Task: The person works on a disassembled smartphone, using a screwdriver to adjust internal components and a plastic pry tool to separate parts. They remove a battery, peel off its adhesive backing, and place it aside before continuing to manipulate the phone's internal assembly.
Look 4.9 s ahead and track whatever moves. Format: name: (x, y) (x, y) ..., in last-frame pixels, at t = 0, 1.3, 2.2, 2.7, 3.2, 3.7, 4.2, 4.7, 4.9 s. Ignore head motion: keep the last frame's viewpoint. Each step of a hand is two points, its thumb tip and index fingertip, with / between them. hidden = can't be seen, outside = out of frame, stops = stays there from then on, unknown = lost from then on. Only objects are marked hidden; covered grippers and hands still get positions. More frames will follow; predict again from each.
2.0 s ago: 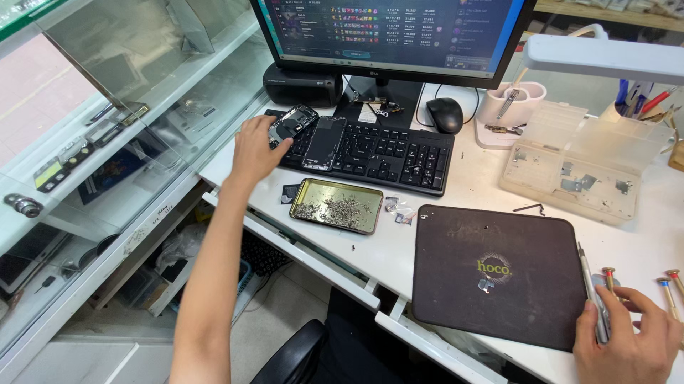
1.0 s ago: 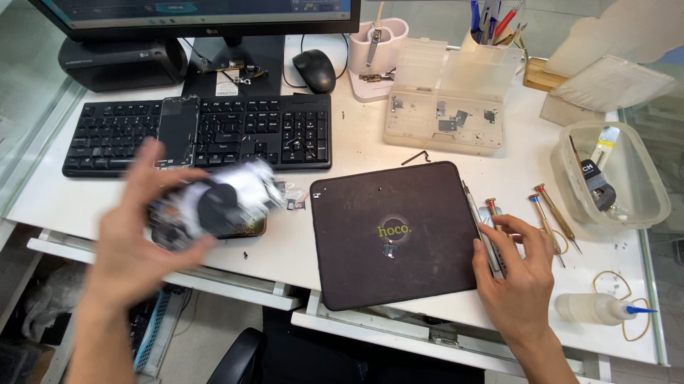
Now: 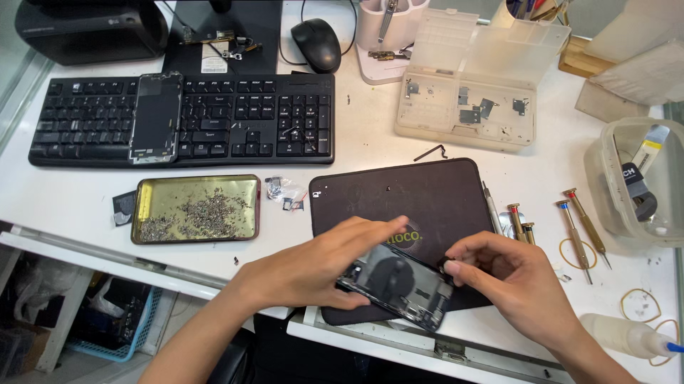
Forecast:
opened blue smartphone chassis: (393, 284) (404, 273) (402, 280) (399, 280) stops
small black and silver phone component: (445, 267) (397, 265) (370, 263) (373, 267) (370, 265) stops
left hand: (362, 307)/(401, 219) (386, 263)/(387, 257) (358, 254)/(358, 263) (361, 257)/(364, 257) (350, 259)/(354, 244) (348, 273)/(353, 254) (363, 280)/(353, 266) (358, 274)/(353, 250) (358, 279)/(351, 255)
right hand: (452, 267)/(451, 257) (407, 261)/(399, 270) (376, 278)/(375, 258) (379, 273)/(380, 260) (383, 281)/(379, 264) (381, 280)/(378, 263) (377, 279)/(377, 262) (376, 279)/(376, 265) (373, 281)/(373, 267)

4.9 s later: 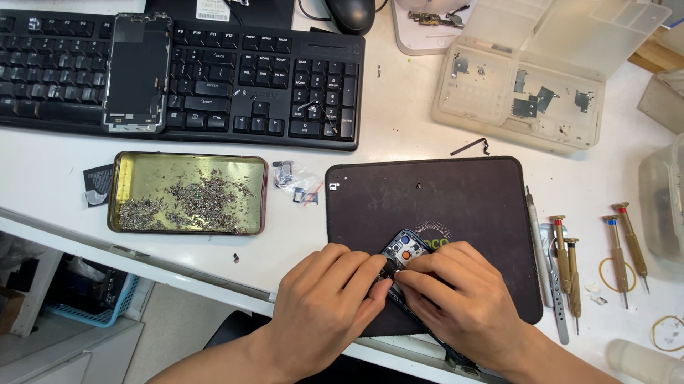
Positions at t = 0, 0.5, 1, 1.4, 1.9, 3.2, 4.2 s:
left hand: (383, 289)/(377, 263) (386, 291)/(378, 265) (387, 293)/(377, 268) (387, 294)/(382, 270) (391, 297)/(380, 272) (387, 294)/(378, 272) (385, 287)/(371, 278)
right hand: (398, 290)/(401, 277) (401, 285)/(403, 272) (401, 290)/(401, 276) (403, 290)/(399, 274) (404, 286)/(406, 268) (404, 283)/(404, 266) (415, 301)/(398, 269)

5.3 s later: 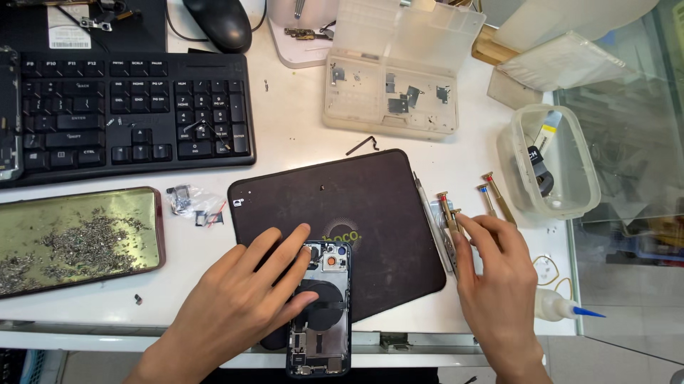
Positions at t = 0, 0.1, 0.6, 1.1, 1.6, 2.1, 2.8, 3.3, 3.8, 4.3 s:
opened blue smartphone chassis: (321, 309) (323, 309) (331, 307) (329, 312) (318, 309) (313, 301) (312, 298) stops
small black and silver phone component: (313, 256) (316, 255) (317, 254) (313, 259) (301, 256) (292, 248) stops
brass screwdriver with red collar: (451, 224) (451, 224) (454, 220) (468, 227) (388, 221) (332, 224) (331, 231) (331, 237) (334, 231) (334, 226)
left hand: (309, 301)/(296, 257) (317, 295)/(302, 254) (317, 292)/(306, 257) (312, 292)/(300, 260) (298, 289)/(289, 254) stops
right hand: (458, 239)/(461, 216) (458, 228)/(460, 216) (456, 225)/(461, 217) (463, 229)/(474, 221) (389, 214)/(400, 196) (314, 236)/(336, 187) (314, 239)/(335, 194) (313, 244)/(334, 205) (313, 238)/(337, 196) (315, 234)/(338, 189)

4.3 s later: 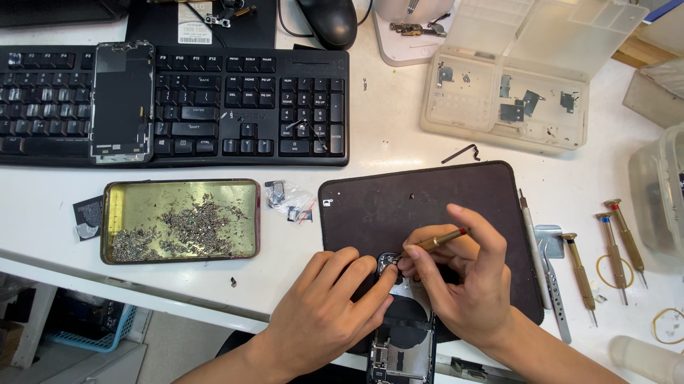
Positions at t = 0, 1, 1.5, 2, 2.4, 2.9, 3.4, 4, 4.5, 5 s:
brass screwdriver with red collar: (434, 242) (401, 259) (420, 250) (400, 258) (402, 259) (404, 261) (421, 255) (423, 252) (417, 247) (429, 239)
right hand: (416, 250)/(454, 208) (396, 270)/(413, 241) (408, 261)/(431, 220) (398, 272)/(410, 239) (391, 270)/(395, 246) (394, 275)/(400, 239) (398, 268)/(399, 246) (391, 268)/(397, 243) (400, 257)/(416, 215) (419, 246)/(446, 198)

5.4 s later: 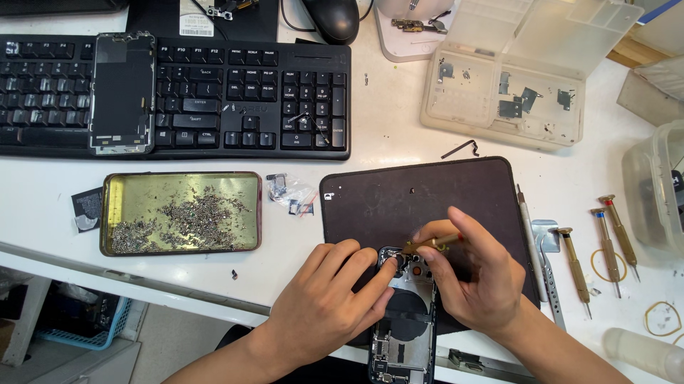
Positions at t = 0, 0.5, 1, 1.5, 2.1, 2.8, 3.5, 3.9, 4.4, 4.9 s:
brass screwdriver with red collar: (432, 243) (450, 213) (440, 237) (438, 235) (450, 227) (449, 240) (443, 239) (441, 240) (451, 232) (442, 234)
left hand: (390, 298)/(390, 265) (391, 299)/(391, 265) (390, 301)/(391, 266) (391, 302)/(393, 266) (391, 302)/(393, 266) (408, 287)/(400, 269) stops
right hand: (426, 249)/(456, 210) (454, 210)/(474, 163) (439, 242)/(468, 200) (438, 237)/(462, 195) (453, 225)/(480, 178) (443, 233)/(462, 194) (439, 234)/(457, 193) (437, 236)/(455, 193) (435, 232)/(472, 192) (422, 234)/(461, 201)

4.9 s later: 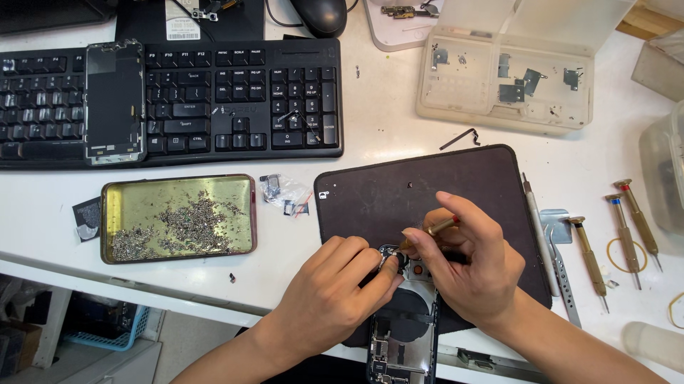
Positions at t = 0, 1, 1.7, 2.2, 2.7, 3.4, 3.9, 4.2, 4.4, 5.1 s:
opened blue smartphone chassis: (405, 315) (403, 315) (404, 313) (405, 315) (404, 317) (405, 317) (405, 317) (404, 317) (405, 317) (418, 326)
small black and silver phone component: (393, 256) (388, 254) hidden hidden hidden (396, 259) (396, 259) (396, 259) (396, 258) (409, 265)
brass screwdriver with red collar: (433, 230) (417, 253) (412, 251) (412, 257) (410, 263) (429, 244) (463, 233) (457, 233) (451, 229) (515, 269)
left hand: (398, 285)/(392, 263) (393, 285)/(388, 272) (396, 284)/(385, 273) (396, 283)/(388, 269) (393, 287)/(381, 271) (395, 302)/(391, 259) (392, 298)/(393, 265) (391, 295)/(395, 266) (392, 294)/(396, 264) (395, 305)/(404, 265)
right hand: (413, 231)/(449, 195) (392, 262)/(412, 240) (403, 267)/(386, 243) (390, 268)/(377, 249) (391, 274)/(380, 262) (424, 249)/(451, 209) (452, 238)/(488, 188) (449, 238)/(478, 188) (444, 236)/(463, 183) (506, 289)/(531, 232)

